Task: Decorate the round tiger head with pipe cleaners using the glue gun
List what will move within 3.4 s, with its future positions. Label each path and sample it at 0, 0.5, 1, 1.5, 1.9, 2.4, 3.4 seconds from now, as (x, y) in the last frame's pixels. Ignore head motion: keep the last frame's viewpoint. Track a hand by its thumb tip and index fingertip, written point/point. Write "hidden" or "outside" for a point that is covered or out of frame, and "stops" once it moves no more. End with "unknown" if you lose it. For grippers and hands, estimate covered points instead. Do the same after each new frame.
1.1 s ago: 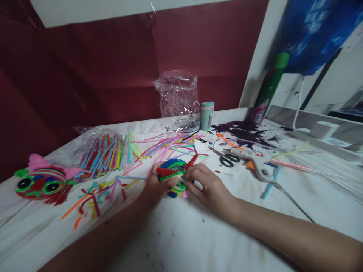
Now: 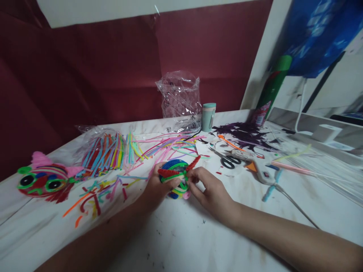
left hand: (180, 179)/(169, 166) (179, 179)/(169, 166) (181, 187)/(170, 164) (181, 184)/(169, 164) stops
right hand: (190, 181)/(187, 183) (189, 182)/(185, 182) (189, 180)/(186, 181) (188, 182)/(185, 183) (189, 182)/(184, 182) (191, 177)/(182, 181) (188, 182)/(192, 189)

